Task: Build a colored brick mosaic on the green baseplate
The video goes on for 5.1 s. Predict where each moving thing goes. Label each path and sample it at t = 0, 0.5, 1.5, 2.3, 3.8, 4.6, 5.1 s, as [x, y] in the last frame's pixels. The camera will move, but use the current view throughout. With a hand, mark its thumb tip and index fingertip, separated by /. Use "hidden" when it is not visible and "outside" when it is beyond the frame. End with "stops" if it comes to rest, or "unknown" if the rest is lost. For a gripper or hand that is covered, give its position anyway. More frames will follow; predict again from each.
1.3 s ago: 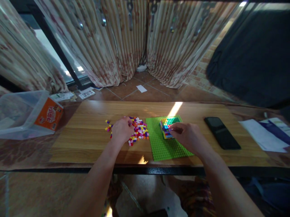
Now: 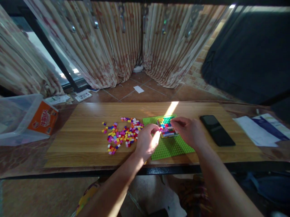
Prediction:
small red brick: [161, 128] [163, 129] [175, 119] [172, 122] [161, 129] stops
left hand: [159, 131]/[160, 132] [163, 131]/[164, 132] [167, 131]/[165, 133] [164, 128]/[163, 132] [160, 136]/[163, 131] [162, 142]/[164, 130] [163, 143]/[164, 130]
right hand: [173, 122]/[170, 125] [166, 129]/[163, 130] [176, 120]/[173, 121] [173, 123]/[172, 123] [164, 129]/[162, 130] [165, 127]/[165, 130] [166, 126]/[165, 129]

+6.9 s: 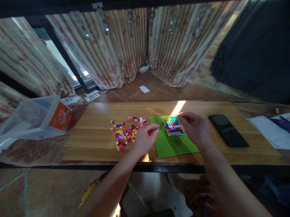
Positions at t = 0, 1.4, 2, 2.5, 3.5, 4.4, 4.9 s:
small pink brick: hidden [134, 142] [134, 143] [169, 119] [169, 126] stops
small purple brick: hidden hidden [132, 119] [137, 123] hidden hidden hidden
left hand: [157, 131]/[160, 128] [131, 120]/[132, 115] [131, 122]/[133, 118] [137, 126]/[139, 123] [167, 148]/[171, 136] stops
right hand: [179, 117]/[177, 119] [137, 146]/[134, 147] [136, 144]/[136, 146] [170, 121]/[168, 122] [171, 128]/[168, 126] stops

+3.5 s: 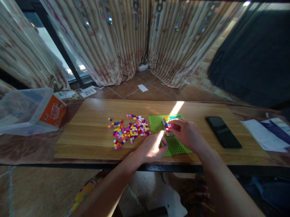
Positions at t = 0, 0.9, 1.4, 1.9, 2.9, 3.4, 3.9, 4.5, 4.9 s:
small purple brick: hidden hidden hidden [156, 131] [181, 124] [177, 127] [177, 126] hidden hidden
small yellow brick: hidden hidden hidden hidden hidden hidden hidden [162, 127] [168, 129]
left hand: [166, 148]/[170, 135] [167, 148]/[171, 137] [166, 148]/[170, 136] [160, 134]/[157, 122] [135, 119]/[136, 119] [135, 118]/[139, 117] [141, 119]/[144, 119] [161, 129]/[162, 120] [167, 133]/[168, 121]
right hand: [170, 128]/[167, 126] [171, 126]/[169, 126] [170, 127]/[168, 126] [158, 136]/[153, 132] [184, 125]/[179, 126] [180, 127]/[177, 129] [178, 127]/[177, 128] [177, 126]/[173, 127] [172, 130]/[168, 131]

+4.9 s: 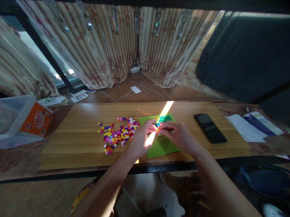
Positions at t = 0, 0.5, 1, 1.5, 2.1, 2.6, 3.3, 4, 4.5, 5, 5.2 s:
small yellow brick: [157, 130] [170, 128] [168, 129] [169, 129] hidden hidden hidden hidden hidden hidden hidden
small yellow brick: hidden hidden hidden hidden hidden hidden hidden hidden [141, 131] [161, 116] [159, 117]
left hand: [157, 134]/[157, 122] [151, 133]/[153, 127] [150, 132]/[153, 128] [148, 132]/[151, 127] [110, 126]/[114, 123] [122, 133]/[127, 132] [125, 133]/[127, 134] [128, 127]/[130, 125] [142, 130]/[141, 129] [126, 127]/[128, 127] [127, 128]/[129, 127]
right hand: [161, 131]/[158, 132] [170, 128]/[169, 129] [169, 130]/[168, 128] [170, 129]/[170, 129] [173, 119]/[176, 119] [164, 119]/[166, 119] [159, 120]/[160, 121] [151, 125]/[151, 125] [139, 134]/[136, 128] [162, 120]/[160, 115] [161, 121]/[159, 116]

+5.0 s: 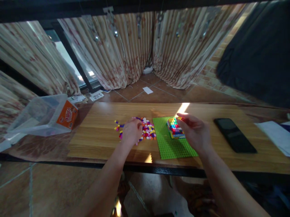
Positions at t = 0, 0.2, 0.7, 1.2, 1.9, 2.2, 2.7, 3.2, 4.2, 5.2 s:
small yellow brick: [177, 117] [175, 118] [183, 118] [182, 128] [180, 129] [180, 131] [181, 130] [182, 131] hidden hidden
small orange-red brick: hidden hidden hidden hidden hidden hidden hidden [155, 126] [168, 131] [167, 131]
left hand: [140, 126]/[142, 126] [141, 127]/[143, 126] [143, 126]/[144, 127] [145, 126]/[146, 126] [146, 126]/[147, 125] [146, 126]/[147, 125] [146, 125]/[148, 125] [154, 128]/[155, 125] [168, 132]/[167, 126] [168, 129]/[168, 128]
right hand: [179, 121]/[177, 116] [177, 122]/[175, 117] [184, 121]/[182, 119] [184, 129]/[181, 129] [182, 131]/[180, 131] [183, 132]/[181, 132] [184, 131]/[182, 133] [184, 132]/[182, 131] [168, 135]/[163, 131] [167, 136]/[164, 132]

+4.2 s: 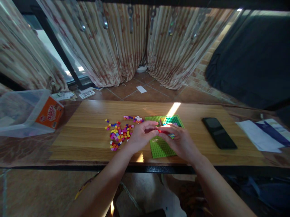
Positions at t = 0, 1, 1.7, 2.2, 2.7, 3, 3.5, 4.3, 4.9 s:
small orange-red brick: [159, 131] [158, 131] [171, 130] [170, 130] [169, 129] [170, 130] [173, 129] hidden hidden
left hand: [159, 132]/[159, 125] [159, 129]/[160, 128] [160, 136]/[162, 132] [159, 137]/[162, 133] [159, 137]/[161, 132] [158, 136]/[161, 132] [157, 135]/[160, 131] [126, 118]/[126, 116] [107, 129]/[110, 130]
right hand: [160, 134]/[155, 131] [158, 135]/[155, 132] [172, 133]/[171, 131] [172, 131]/[171, 131] [171, 131]/[170, 130] [172, 131]/[170, 129] [174, 129]/[173, 125] [171, 127]/[172, 127] [128, 145]/[125, 145]

